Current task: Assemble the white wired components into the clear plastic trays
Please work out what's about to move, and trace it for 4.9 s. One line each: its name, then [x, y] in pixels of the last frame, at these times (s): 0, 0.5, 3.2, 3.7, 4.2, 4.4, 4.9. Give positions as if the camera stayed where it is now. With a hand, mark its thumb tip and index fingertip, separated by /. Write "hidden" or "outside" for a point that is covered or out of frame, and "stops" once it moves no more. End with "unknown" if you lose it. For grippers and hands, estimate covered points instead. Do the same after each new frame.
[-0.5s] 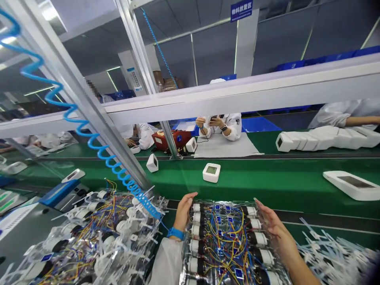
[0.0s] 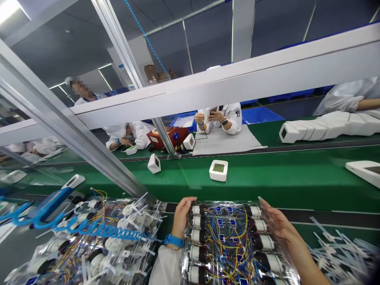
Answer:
clear plastic tray of wired components: [227, 245] [228, 248] outside stops
white cross-shaped tube connector: hidden hidden hidden hidden [328, 281] [237, 257] [188, 199]
left hand: [190, 200]/[193, 201] [190, 200]/[193, 201] [193, 200]/[196, 199] [196, 202]/[197, 199] [207, 219]/[211, 211] outside/[233, 238] [189, 199]/[188, 189]

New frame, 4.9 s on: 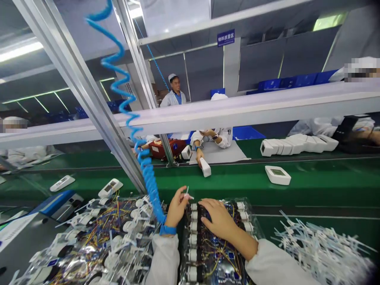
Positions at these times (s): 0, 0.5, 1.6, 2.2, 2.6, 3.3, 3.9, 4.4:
white cross-shaped tube connector: [188, 195] [185, 194] [228, 218] [240, 218] [234, 225] [237, 227] [226, 237] [234, 212]
white and black wired pump component: [195, 207] [195, 207] [195, 207] [195, 207] [195, 207] [197, 207] [197, 213] [200, 235]
left hand: [189, 194]/[188, 187] [187, 195]/[187, 194] [213, 235]/[215, 227] [209, 230]/[213, 227] [208, 238]/[220, 230] [210, 215]/[208, 223] [197, 206]/[196, 216] [206, 223]/[201, 231]
right hand: [203, 218]/[198, 206] [206, 207]/[206, 207] [226, 217]/[227, 222] [227, 215]/[237, 227] [223, 226]/[234, 233] [227, 229]/[236, 241] [217, 242]/[220, 252] [220, 211]/[214, 218]

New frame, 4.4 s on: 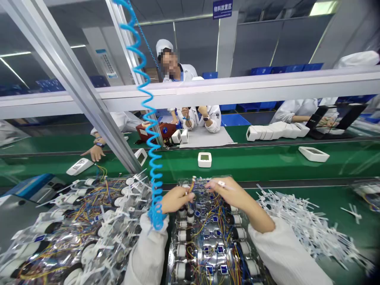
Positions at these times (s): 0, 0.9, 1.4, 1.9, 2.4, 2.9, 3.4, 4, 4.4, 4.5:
clear plastic tray of wired components: [211, 234] [213, 218] [214, 219] [212, 227] stops
white cross-shaped tube connector: [221, 184] [246, 198] [259, 201] [233, 198] [180, 187] [161, 174] [169, 180] [157, 173] [152, 178] [160, 181]
white and black wired pump component: [189, 206] [176, 191] [175, 194] [177, 194] [177, 194] [177, 194] [175, 193] [177, 196] stops
left hand: [195, 194]/[191, 202] [169, 185]/[176, 186] [175, 185]/[174, 182] unknown
right hand: [209, 183]/[203, 190] [238, 193]/[232, 194] [249, 194]/[242, 190] [221, 198]/[214, 193] [181, 196]/[179, 187] [181, 179]/[182, 179] [181, 166]/[180, 168] [193, 166]/[193, 165] [191, 170]/[192, 169] [181, 178]/[181, 179]

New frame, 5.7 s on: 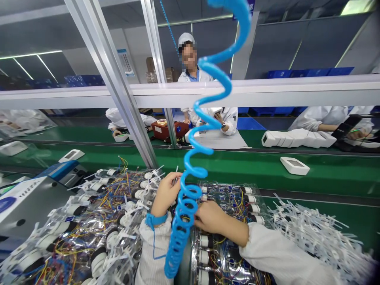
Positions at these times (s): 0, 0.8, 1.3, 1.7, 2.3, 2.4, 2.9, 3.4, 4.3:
white cross-shaped tube connector: [176, 178] [173, 178] [177, 181] [170, 170] [219, 199] [223, 201] [227, 183] [238, 193] [236, 189]
white and black wired pump component: hidden hidden hidden [185, 173] [219, 217] [219, 216] [229, 198] [244, 203] [241, 202]
left hand: [184, 177]/[185, 177] [180, 176]/[181, 177] [184, 180]/[186, 182] [182, 173]/[175, 163] [228, 206]/[226, 203] [229, 208]/[230, 203] [225, 183]/[230, 187] [242, 202]/[243, 185] [232, 189]/[237, 182]

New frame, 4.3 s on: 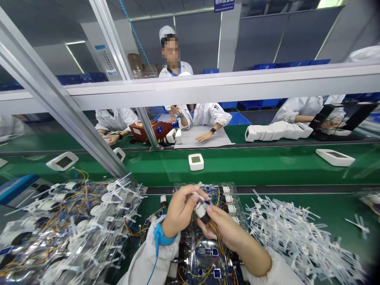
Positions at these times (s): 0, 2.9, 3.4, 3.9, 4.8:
white cross-shaped tube connector: [197, 196] hidden hidden [204, 202] [198, 206]
white and black wired pump component: [201, 211] hidden hidden [232, 190] [223, 192]

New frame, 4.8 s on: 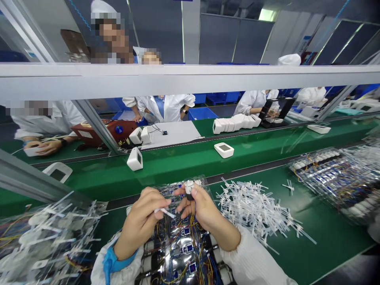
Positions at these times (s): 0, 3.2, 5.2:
white cross-shaped tube connector: [163, 212] [175, 208] [168, 198]
white and black wired pump component: [190, 189] [183, 210] hidden
left hand: [163, 213]/[172, 204] [175, 207]/[176, 209] [167, 203]/[168, 203]
right hand: [191, 187]/[181, 188] [175, 220]/[184, 218] unknown

